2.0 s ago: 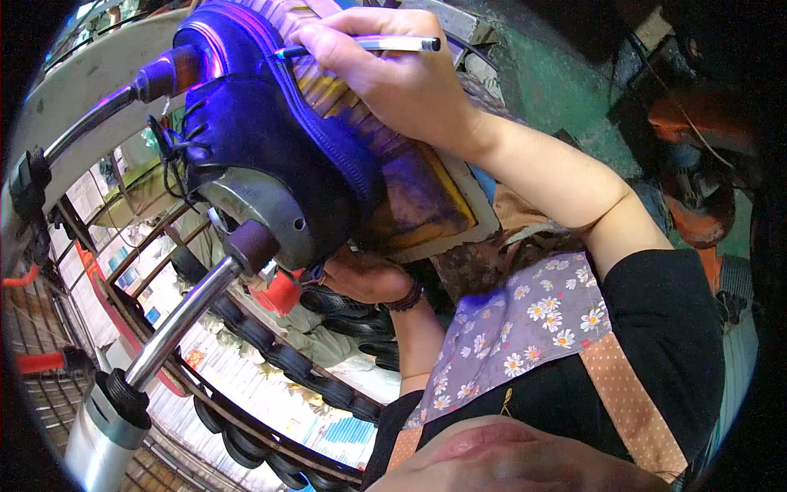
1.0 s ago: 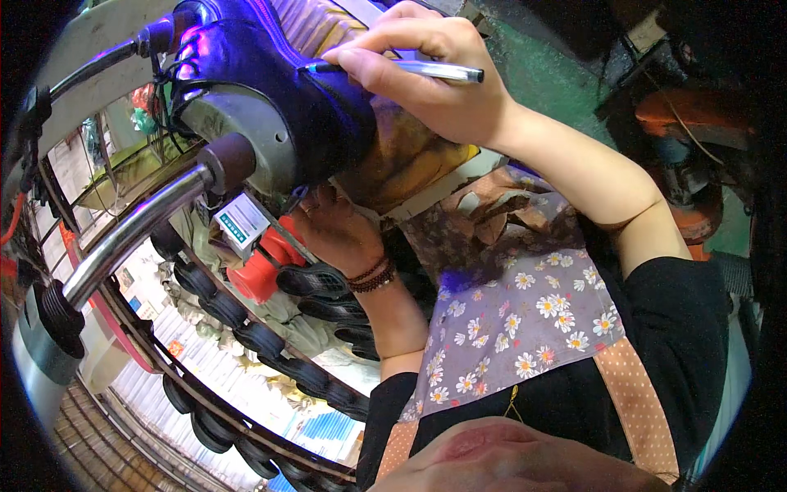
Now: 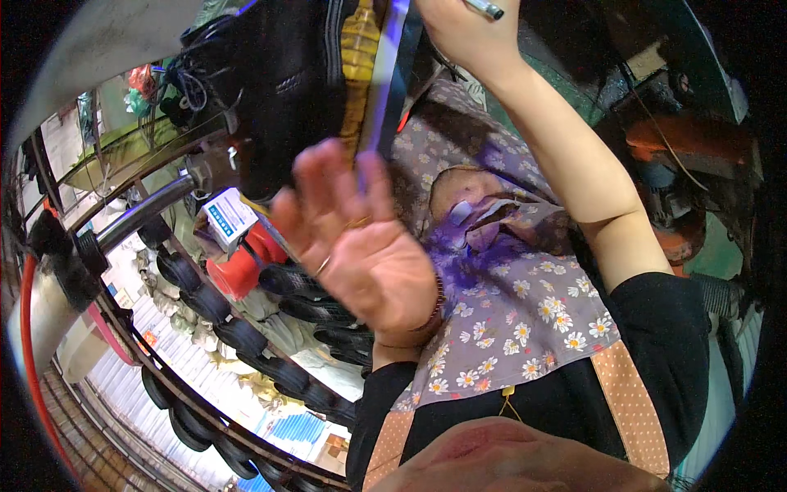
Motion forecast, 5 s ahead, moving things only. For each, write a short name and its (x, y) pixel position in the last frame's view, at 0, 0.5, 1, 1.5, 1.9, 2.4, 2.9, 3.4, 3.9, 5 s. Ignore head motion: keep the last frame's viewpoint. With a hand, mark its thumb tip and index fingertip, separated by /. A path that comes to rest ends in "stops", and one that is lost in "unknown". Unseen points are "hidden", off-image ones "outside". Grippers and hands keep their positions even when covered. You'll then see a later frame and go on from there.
white marking pen: (480, 6) (415, 30) (481, 53) outside (383, 71) (203, 155) (233, 142) hidden hidden hidden
black leather shoe upper on a last: (277, 80) (274, 64) (274, 58) (253, 66) (275, 84) (239, 70) (248, 70) outside outside hidden
black rubber sole: (332, 74) (355, 86) (366, 54) (314, 52) (334, 81) (304, 73) (321, 61) (317, 20) (299, 54) (277, 69)
swivel press with yellow padded platform: (366, 74) (398, 133) (415, 102) (343, 85) (400, 149) (351, 55) stops
left hand: (325, 280)/(276, 189) (272, 189)/(279, 156) (336, 159)/(360, 114) (526, 194)/(366, 77) (381, 134)/(295, 125) (336, 139)/(288, 131) (350, 127)/(302, 113) (385, 77)/(276, 104) (382, 125)/(267, 145) (358, 144)/(257, 156)
right hand: outside (382, 18)/(379, 16) (450, 46)/(442, 44) outside (346, 66)/(341, 46) (244, 193)/(227, 180) (266, 165)/(237, 151) outside (550, 10)/outside unknown

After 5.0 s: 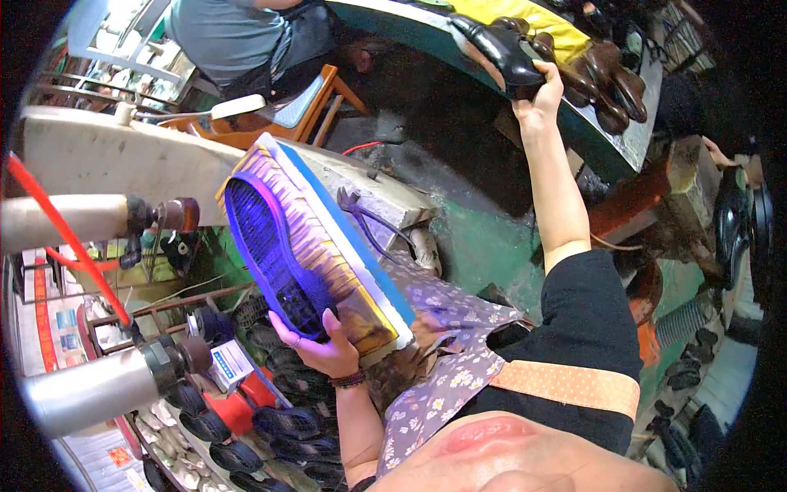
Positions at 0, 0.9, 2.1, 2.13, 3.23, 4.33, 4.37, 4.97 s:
black leather shoe upper on a last: (502, 55) (563, 163) (516, 202) (514, 203) (410, 285) (420, 298) (422, 299) (422, 317)
black rubber sole: (277, 256) (275, 249) (284, 259) (282, 259) (296, 270) stops
left hand: (327, 310)/(271, 313) (323, 265)/(269, 275) (341, 243)/(335, 261) (340, 246)/(335, 262) (361, 279)/(377, 258) (368, 289)/(379, 271) (368, 295)/(377, 277) (362, 308)/(366, 293)
right hand: (536, 59)/(527, 53) (602, 181)/(591, 173) (539, 192)/(530, 185) (538, 192)/(528, 185) (446, 295)/(442, 273) (444, 308)/(443, 288) (438, 315)/(436, 293) (435, 319)/(430, 311)

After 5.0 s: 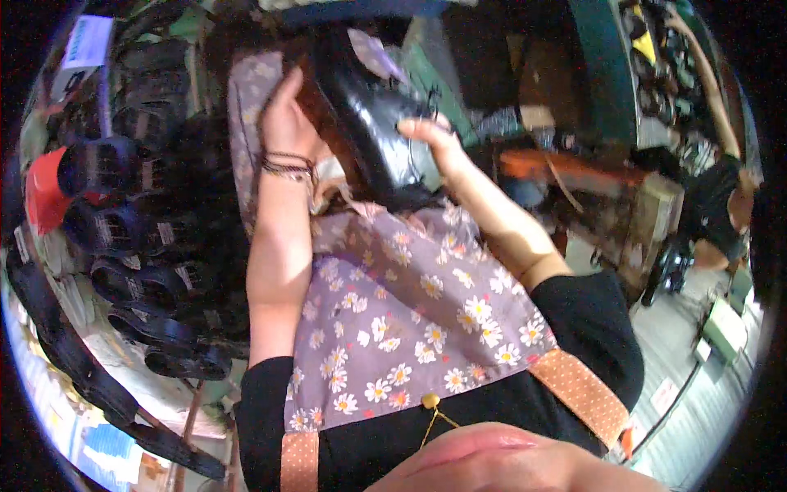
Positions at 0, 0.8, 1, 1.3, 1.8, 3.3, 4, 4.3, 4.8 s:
white marking pen: hidden hidden hidden hidden hidden (675, 201) (647, 216) (670, 247) (560, 108)
black leather shoe upper on a last: (375, 123) (491, 133) (510, 109) (549, 117) (636, 60) hidden hidden hidden hidden
black leather shoe upper on a last: hidden hidden hidden hidden hidden hidden (660, 242) (649, 185) (435, 66)
left hand: (292, 70)/(307, 56) (541, 236)/(531, 128) (643, 423)/(680, 343) (569, 93)/(593, 65) (454, 69)/(468, 29) (389, 7)/outside (406, 21)/(428, 10) (520, 139)/(570, 113) (424, 70)/(454, 58)
right hand: (404, 130)/(390, 122) (511, 141)/(499, 135) (527, 131)/(510, 126) (559, 130)/(553, 121) (660, 72)/(644, 62) (678, 169)/(686, 164) (653, 216)/(664, 207) (667, 219)/(675, 208) (518, 120)/(524, 50)

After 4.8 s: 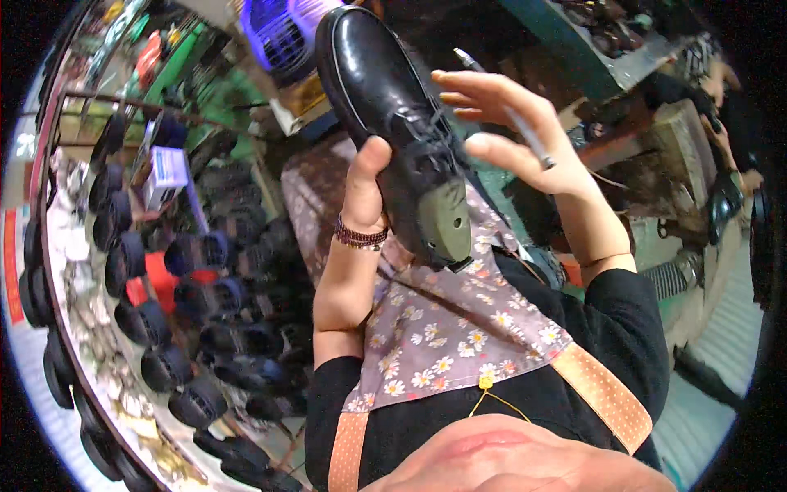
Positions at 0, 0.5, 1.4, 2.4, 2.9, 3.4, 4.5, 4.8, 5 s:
white marking pen: (507, 111) (482, 166) (462, 37) outside (504, 109) hidden hidden hidden hidden
black rubber sole: (277, 27) (238, 90) (187, 247) (313, 423) hidden hidden hidden hidden hidden
black leather shoe upper on a last: (396, 129) (361, 131) (342, 20) (293, 8) (392, 41) (458, 100) (364, 187) (358, 202) (357, 205)
black rubber sole: hidden hidden hidden hidden hidden (308, 435) (242, 173) (255, 191) (259, 189)
left hand: (374, 140)/(421, 112) (334, 147)/(357, 111) (199, 240)/(154, 204) (306, 429)/(289, 434) (292, 406)/(293, 420) (296, 442)/(306, 428) (288, 253)/(283, 190) (330, 243)/(320, 208) (346, 242)/(326, 205)
right hand: (468, 144)/(449, 78) (444, 222)/(418, 126) (400, 68)/(395, 16) (380, 25)/outside (481, 70)/(421, 48) (464, 164)/(398, 163) (430, 275)/(412, 164) (425, 257)/(412, 170) (428, 260)/(415, 185)

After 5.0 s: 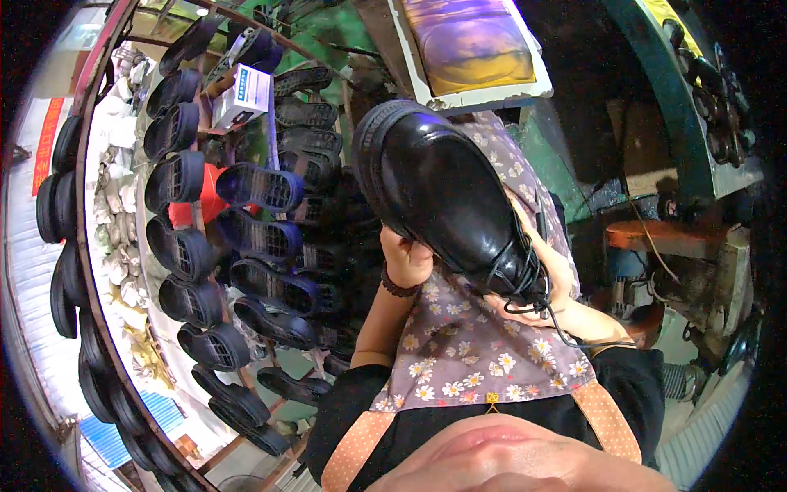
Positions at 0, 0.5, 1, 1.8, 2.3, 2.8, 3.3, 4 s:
white marking pen: hidden (540, 224) (574, 168) (608, 233) (614, 250) (619, 255) outside (532, 61)
black leather shoe upper on a last: (455, 209) (462, 198) (515, 237) (554, 176) (524, 251) (530, 278) (489, 45) (468, 4)
black rubber sole: (369, 160) (383, 139) (512, 157) (490, 179) (506, 206) (521, 243) (451, 57) (469, 64)
left hand: (435, 237)/(421, 194) (450, 224)/(411, 168) (489, 276)/(455, 175) (500, 227)/(493, 174) (461, 288)/(453, 204) (466, 321)/(442, 244) (474, 154)/(457, 121) (424, 72)/(395, 58)
right hand: (495, 277)/(515, 216) (478, 293)/(513, 219) (530, 278)/(513, 105) (621, 179)/(607, 172) (595, 249)/(603, 221) (593, 263)/(612, 221) outside (483, 86)/(513, 12)

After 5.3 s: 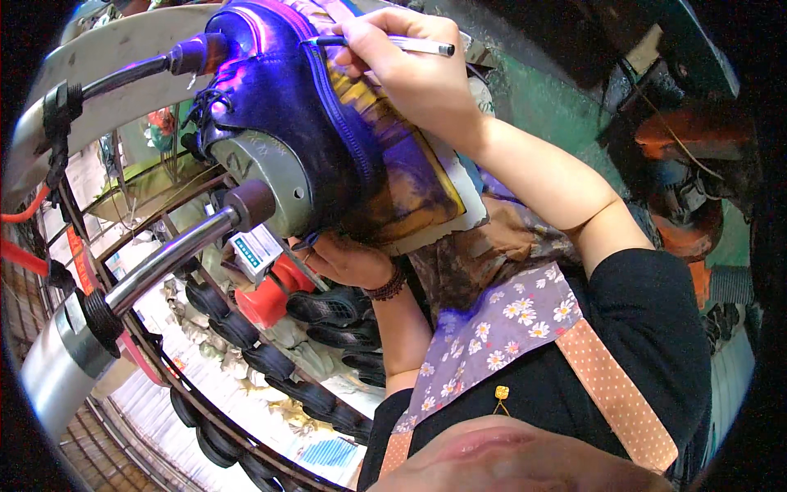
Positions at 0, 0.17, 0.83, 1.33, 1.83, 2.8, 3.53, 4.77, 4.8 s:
white marking pen: (381, 42) (381, 58) (444, 128) (402, 83) (375, 114) (374, 45) (246, 180) hidden hidden
black leather shoe upper on a last: (271, 123) (267, 124) (280, 136) (255, 120) (271, 122) (247, 128) (245, 107) outside outside
black rubber sole: (344, 123) (340, 122) (328, 95) (303, 132) (337, 148) (303, 115) (304, 103) (274, 104) (265, 102)
swivel press with yellow padded platform: (391, 160) (391, 162) (387, 144) (324, 159) (378, 175) (338, 135) (348, 98) stops
left hand: (324, 222)/(299, 217) (322, 219)/(299, 210) (342, 188)/(367, 149) (367, 217)/(363, 146) (275, 248)/(274, 227) (348, 195)/(249, 214) (327, 196)/(289, 183) (326, 143)/(263, 163) (326, 146)/(259, 165)
right hand: (349, 29)/(341, 47) (349, 48)/(346, 62) (406, 115)/(394, 106) (373, 49)/(368, 41) (353, 105)/(350, 101) (342, 41)/(350, 42) (259, 218)/(237, 190) outside outside

